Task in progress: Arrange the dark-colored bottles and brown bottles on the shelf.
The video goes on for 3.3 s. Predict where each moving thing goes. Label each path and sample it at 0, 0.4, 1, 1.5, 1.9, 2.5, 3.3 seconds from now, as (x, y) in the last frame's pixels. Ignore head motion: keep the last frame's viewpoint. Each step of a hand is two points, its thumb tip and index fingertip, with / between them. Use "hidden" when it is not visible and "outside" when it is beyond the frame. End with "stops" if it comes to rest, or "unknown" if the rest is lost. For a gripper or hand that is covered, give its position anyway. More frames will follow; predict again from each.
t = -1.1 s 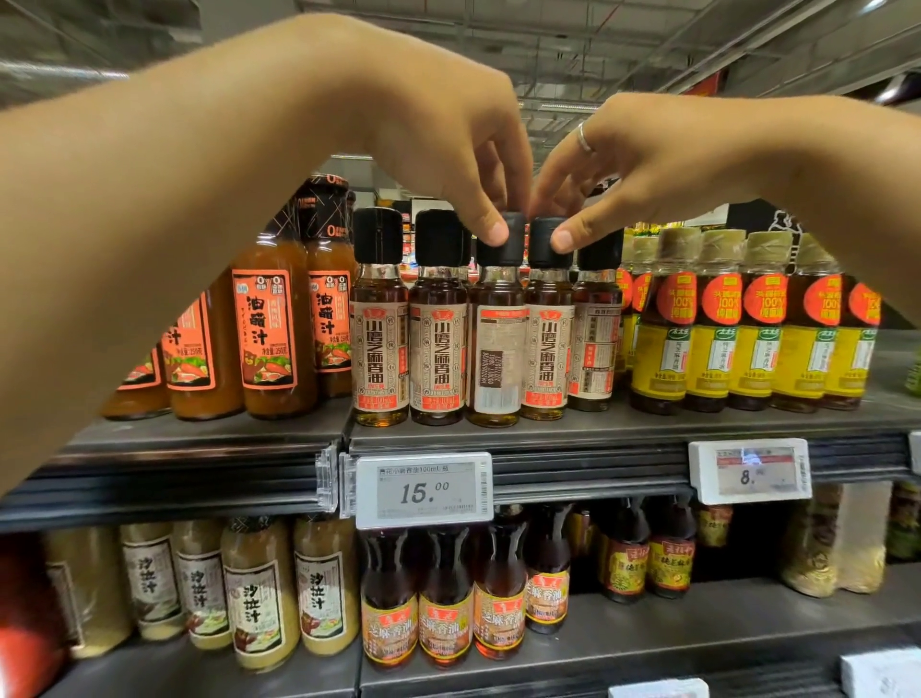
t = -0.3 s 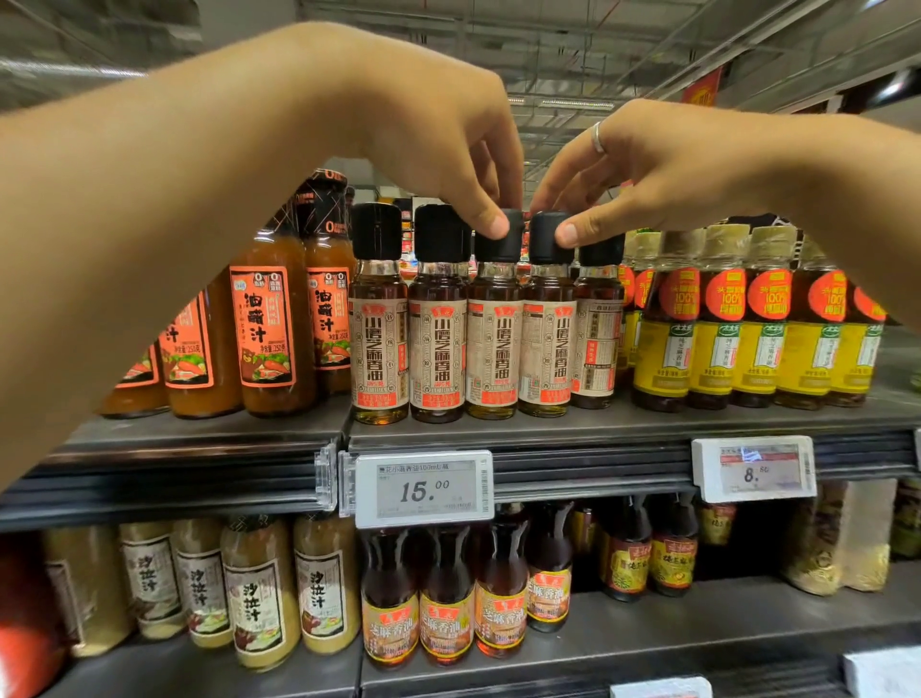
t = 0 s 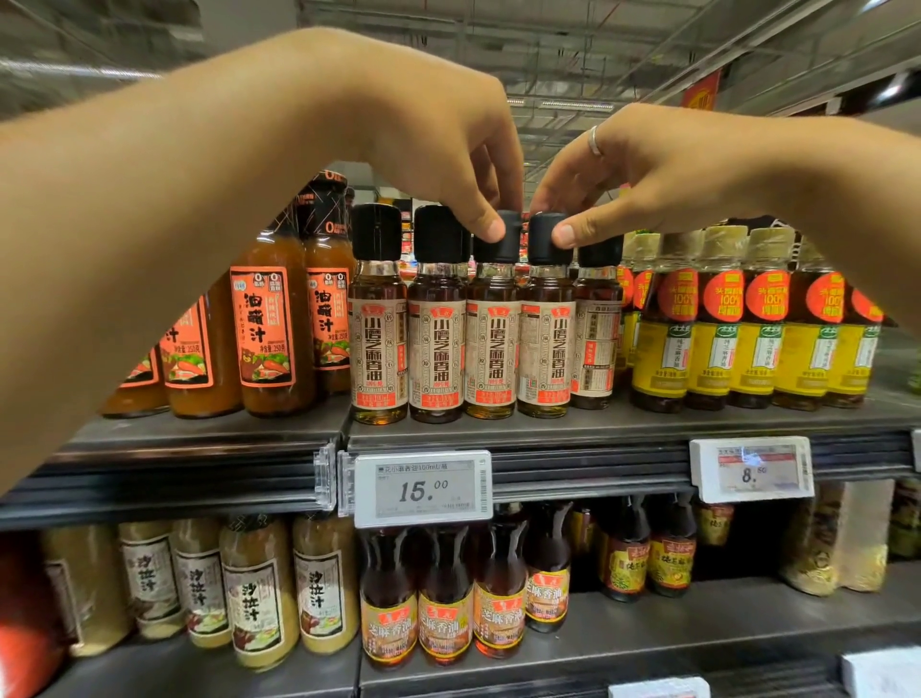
left hand: (507, 228)/(519, 214) (594, 209)/(570, 196) (572, 229)/(575, 218) (572, 229)/(578, 216) (568, 236)/(578, 214) (552, 182)/(543, 141) (398, 357)/(388, 332)
right hand: (553, 237)/(531, 218) (598, 223)/(569, 212) (588, 233)/(582, 229) (608, 241)/(585, 227) (595, 255)/(568, 221) (611, 256)/(575, 219) (595, 380)/(621, 390)

